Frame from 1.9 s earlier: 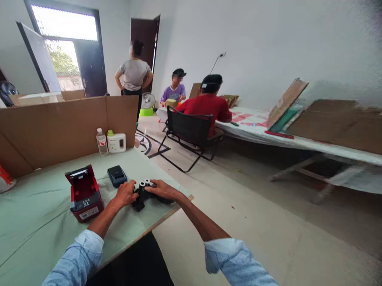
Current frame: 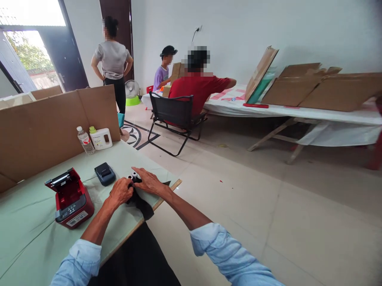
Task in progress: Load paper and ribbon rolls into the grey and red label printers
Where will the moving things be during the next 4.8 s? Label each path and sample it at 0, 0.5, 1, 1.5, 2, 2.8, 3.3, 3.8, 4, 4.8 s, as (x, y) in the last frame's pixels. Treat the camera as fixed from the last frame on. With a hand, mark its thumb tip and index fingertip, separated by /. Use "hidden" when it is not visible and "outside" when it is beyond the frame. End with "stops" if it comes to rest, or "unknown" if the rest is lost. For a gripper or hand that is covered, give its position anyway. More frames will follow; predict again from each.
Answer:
black roll with loose tail: (134, 195) (124, 195) (105, 210) (82, 201) (88, 261) (76, 202) (73, 211) (73, 214) (73, 215) (70, 223)
left hand: (130, 188)/(134, 186) (120, 195)/(125, 184) (106, 202)/(110, 193) (84, 216)/(88, 206) (84, 262)/(97, 254) (71, 209)/(76, 203) (69, 210)/(74, 211) unknown
right hand: (134, 185)/(131, 169) (133, 185)/(127, 177) (109, 205)/(100, 195) (82, 202)/(94, 209) (93, 263)/(93, 268) (82, 202)/(80, 205) (84, 203)/(78, 207) (80, 210)/(78, 210) (80, 211)/(77, 211) (83, 224)/(74, 220)

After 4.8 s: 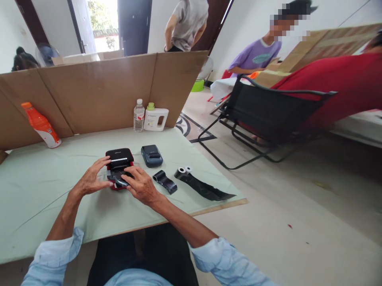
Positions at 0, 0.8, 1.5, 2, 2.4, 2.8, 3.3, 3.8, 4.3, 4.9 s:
red and black label printer: (120, 167) (120, 170) (81, 170) (85, 171) stops
small grey label printer: (152, 156) (152, 156) (152, 156) (151, 150) (151, 153) (134, 163) (129, 174) stops
black roll with loose tail: (119, 179) (119, 172) (80, 175) (83, 173) stops
left hand: (112, 182)/(113, 162) (117, 185)/(110, 164) (80, 183)/(71, 167) (124, 169)/(123, 154) (152, 163)/(147, 153) (133, 176)/(130, 163) (127, 191)/(119, 172) (127, 199)/(120, 177) (122, 205)/(123, 190) (122, 206)/(124, 195)
right hand: (126, 184)/(119, 177) (125, 186)/(130, 161) (88, 187)/(90, 165) (146, 154)/(148, 145) (151, 149)/(154, 154) (136, 164)/(137, 162) (132, 184)/(135, 171) (136, 188)/(139, 172) (126, 163)/(123, 163) (125, 162)/(122, 164)

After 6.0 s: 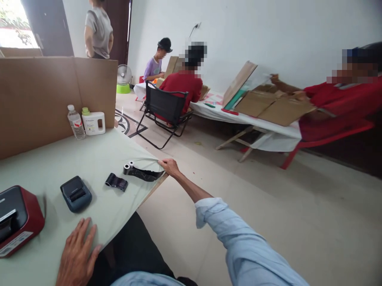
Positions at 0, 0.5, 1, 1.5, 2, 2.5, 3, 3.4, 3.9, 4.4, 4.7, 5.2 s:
left hand: (95, 242)/(96, 226) (103, 257)/(109, 234) (77, 217)/(62, 188) (79, 214)/(68, 182) (80, 211)/(66, 182) (81, 212)/(68, 182) (73, 205)/(68, 188) (71, 203)/(70, 188) (68, 200)/(69, 188) (64, 193)/(65, 183) (66, 197)/(67, 185) (68, 205)/(68, 190)
right hand: (157, 161)/(161, 168) (162, 164)/(169, 171) (114, 188)/(112, 176) (112, 187)/(111, 176) (115, 187)/(114, 173) (136, 172)/(135, 166) (86, 201)/(84, 191) (84, 212)/(83, 186) (85, 214)/(85, 186) (77, 215)/(80, 182) (81, 213)/(84, 184) (84, 213)/(86, 187)

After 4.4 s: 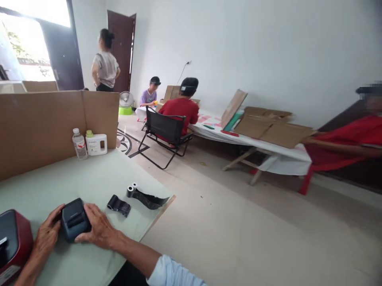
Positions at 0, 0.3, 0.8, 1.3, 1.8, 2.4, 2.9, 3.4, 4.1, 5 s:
small grey label printer: (75, 220) (77, 222) (79, 226) stops
left hand: (61, 218)/(62, 206) (62, 223)/(64, 209) (63, 233)/(65, 215) (65, 230)/(66, 214) (66, 230)/(68, 212) (65, 230)/(70, 211) (70, 231)/(69, 211) (68, 231)/(71, 212) (67, 231)/(70, 212) (65, 233)/(71, 211)
right hand: (72, 246)/(78, 206) (75, 244)/(82, 209) (80, 245)/(84, 212) (80, 245)/(84, 213) (80, 245)/(84, 213) (80, 247)/(82, 211) (81, 247)/(76, 222) (81, 248)/(78, 219) (81, 247)/(80, 214) (80, 248)/(81, 212)

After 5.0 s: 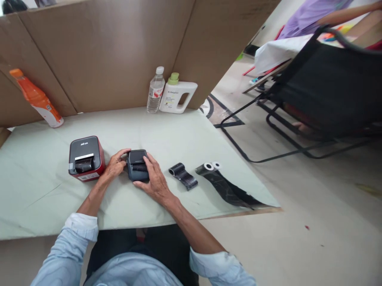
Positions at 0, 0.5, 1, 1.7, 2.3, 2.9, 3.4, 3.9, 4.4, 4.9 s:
white paper roll with dark tail: hidden hidden hidden (137, 162) (136, 159) (135, 161) (135, 160) (141, 161) (178, 192) (197, 192)
left hand: (126, 165)/(132, 150) (127, 163)/(136, 150) (129, 160)/(135, 148) (131, 153)/(136, 148) (131, 143)/(135, 145) (131, 143)/(135, 146) (131, 145)/(135, 145) (131, 144)/(135, 145) (132, 143)/(134, 143) (132, 143)/(134, 142)
right hand: (135, 181)/(143, 156) (140, 173)/(146, 153) (143, 169)/(144, 157) (145, 164)/(140, 166) (142, 162)/(139, 165) (142, 162)/(138, 164) (140, 163)/(136, 164) (150, 157)/(145, 159) (179, 183)/(179, 188) (190, 174)/(189, 180)

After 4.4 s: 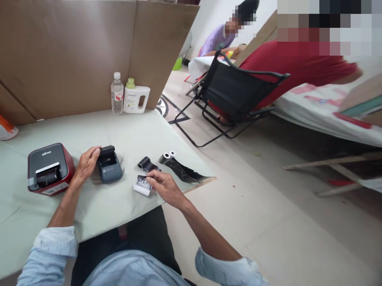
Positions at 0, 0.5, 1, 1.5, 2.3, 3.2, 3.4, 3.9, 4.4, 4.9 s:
black roll with loose tail: (147, 166) (147, 166) (144, 164) (144, 164) (127, 167) (129, 170) (123, 170) (108, 172) stops
white paper roll with dark tail: (143, 186) (155, 182) (146, 194) stops
left hand: (100, 149)/(103, 148) (100, 148)/(103, 148) (102, 156)/(104, 151) (106, 169)/(105, 155) (120, 171)/(118, 164) (104, 164)/(107, 154) (103, 159)/(106, 152) (101, 152)/(105, 149) (102, 156)/(106, 152) (104, 167)/(108, 157)
right hand: (145, 178)/(146, 183) (153, 168)/(153, 174) (143, 169)/(144, 160) (143, 168)/(144, 160) (121, 180)/(118, 175) (127, 168)/(127, 172) (121, 168)/(117, 168) (113, 164)/(105, 166) (119, 171)/(108, 170) (120, 180)/(110, 174)

